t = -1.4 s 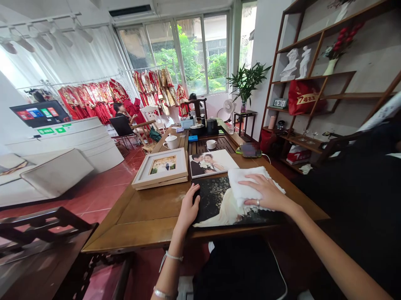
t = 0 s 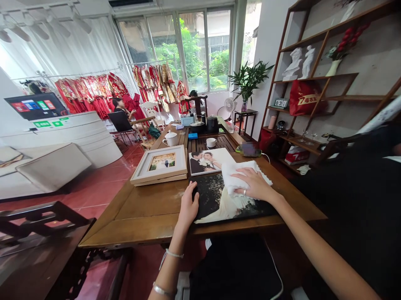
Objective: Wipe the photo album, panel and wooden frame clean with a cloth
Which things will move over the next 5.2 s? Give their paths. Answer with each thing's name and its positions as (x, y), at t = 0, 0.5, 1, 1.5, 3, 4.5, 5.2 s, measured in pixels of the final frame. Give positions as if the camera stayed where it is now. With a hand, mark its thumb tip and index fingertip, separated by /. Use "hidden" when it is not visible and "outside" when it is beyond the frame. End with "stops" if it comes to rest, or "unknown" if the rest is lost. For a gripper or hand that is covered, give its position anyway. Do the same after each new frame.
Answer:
white cleaning cloth: (243, 178) (249, 199) (241, 175) (243, 205) (233, 178) (230, 205) (221, 178)
right hand: (235, 190)/(231, 178) (246, 220)/(236, 199) (230, 187)/(228, 174) (242, 232)/(230, 207) (222, 191)/(219, 177) (229, 233)/(216, 208) (210, 193)/(208, 177)

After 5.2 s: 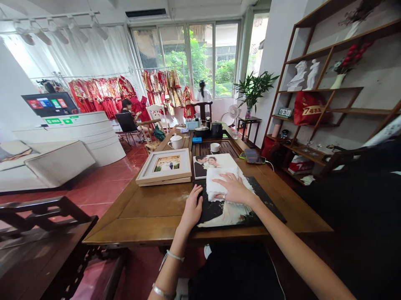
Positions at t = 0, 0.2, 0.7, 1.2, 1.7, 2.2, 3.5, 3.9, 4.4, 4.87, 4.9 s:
white cleaning cloth: (226, 183) (221, 193) (236, 193) (225, 190) (228, 192) (222, 192) (228, 213) (223, 186) (213, 195) (234, 212) (236, 210)
left hand: (201, 196)/(205, 189) (201, 197)/(206, 188) (201, 197)/(205, 189) (201, 197)/(205, 188) (201, 197)/(205, 189) (201, 197)/(206, 188) (201, 197)/(205, 188) (201, 197)/(204, 187) (195, 190)/(197, 182) (202, 196)/(205, 189) (202, 197)/(205, 189)
right hand: (214, 198)/(212, 181) (216, 217)/(210, 194) (227, 210)/(223, 191) (215, 209)/(211, 189) (222, 214)/(216, 192) (215, 214)/(209, 193) (226, 242)/(214, 215) (213, 202)/(211, 185) (203, 219)/(197, 198) (230, 239)/(220, 211) (232, 237)/(222, 209)

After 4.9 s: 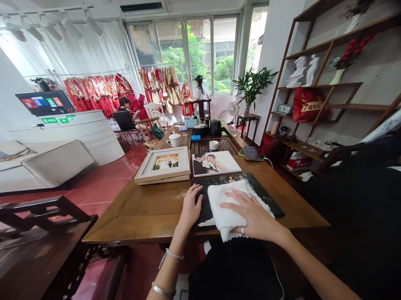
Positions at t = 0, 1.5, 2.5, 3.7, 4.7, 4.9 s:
white cleaning cloth: (234, 208) (246, 176) (246, 183) (239, 184) (242, 186) (235, 178)
right hand: (230, 233)/(220, 207) (236, 186)/(234, 174) (236, 197)/(232, 182) (232, 201)/(227, 184) (234, 202)/(230, 185) (224, 193)/(222, 178)

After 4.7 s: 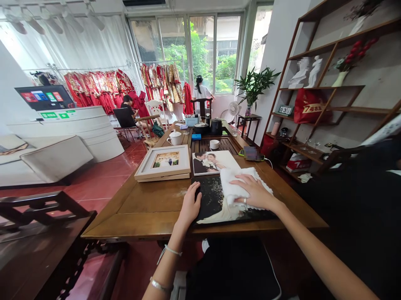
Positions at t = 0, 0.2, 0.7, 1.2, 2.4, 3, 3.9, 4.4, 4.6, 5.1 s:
white cleaning cloth: (242, 185) (235, 178) (235, 200) (239, 187) (226, 181) (232, 208) (222, 190) (219, 194) (213, 182) (207, 188)
left hand: (200, 193)/(201, 184) (199, 193)/(202, 184) (200, 193)/(202, 184) (199, 193)/(202, 185) (200, 193)/(202, 185) (200, 193)/(202, 185) (200, 193)/(203, 184) (198, 192)/(201, 183) (195, 190)/(199, 181) (190, 185)/(193, 177)
right hand: (234, 201)/(230, 185) (224, 191)/(223, 177) (228, 223)/(220, 200) (229, 201)/(225, 185) (215, 195)/(213, 180) (226, 233)/(218, 209) (213, 209)/(209, 190) (212, 214)/(206, 193) (204, 199)/(202, 182) (201, 209)/(194, 190)

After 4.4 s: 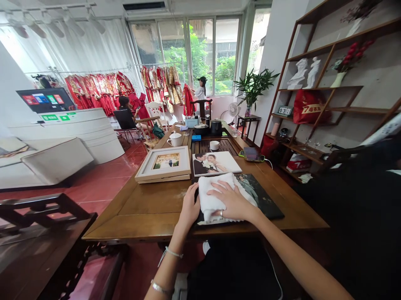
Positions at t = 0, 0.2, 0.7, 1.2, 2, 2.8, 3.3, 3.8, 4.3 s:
white cleaning cloth: (219, 195) (213, 183) (207, 190) (241, 210) (236, 205) (245, 183) (297, 193) (252, 221) (328, 212)
dark wedding photo panel with white back: (234, 197) (234, 198) (233, 198) (233, 200) (225, 207) (223, 180) (266, 157) (240, 183) (219, 194)
left hand: (199, 193)/(202, 185) (195, 191)/(199, 182) (190, 187)/(194, 179) (198, 194)/(197, 183) (193, 191)/(176, 180) (218, 183)/(213, 179) (223, 187)/(222, 185) (198, 187)/(203, 187) (180, 192)/(186, 192)
right hand: (213, 215)/(207, 195) (205, 200)/(202, 183) (201, 210)/(195, 191) (240, 236)/(227, 212) (232, 240)/(222, 200) (247, 204)/(250, 191) (265, 185)/(279, 177) (257, 198)/(262, 187) (326, 217)/(342, 207)

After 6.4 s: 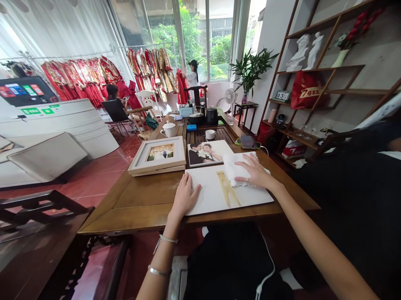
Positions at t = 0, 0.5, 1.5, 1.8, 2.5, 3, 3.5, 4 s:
white cleaning cloth: (241, 168) (255, 191) (253, 193) (249, 180) (238, 192) (241, 173) (230, 181) (232, 190)
right hand: (235, 179)/(235, 165) (254, 212)/(251, 192) (254, 217)/(248, 193) (258, 192)/(247, 178) (246, 209)/(227, 194) (234, 187)/(230, 173) (221, 193)/(216, 182) (226, 203)/(220, 188)

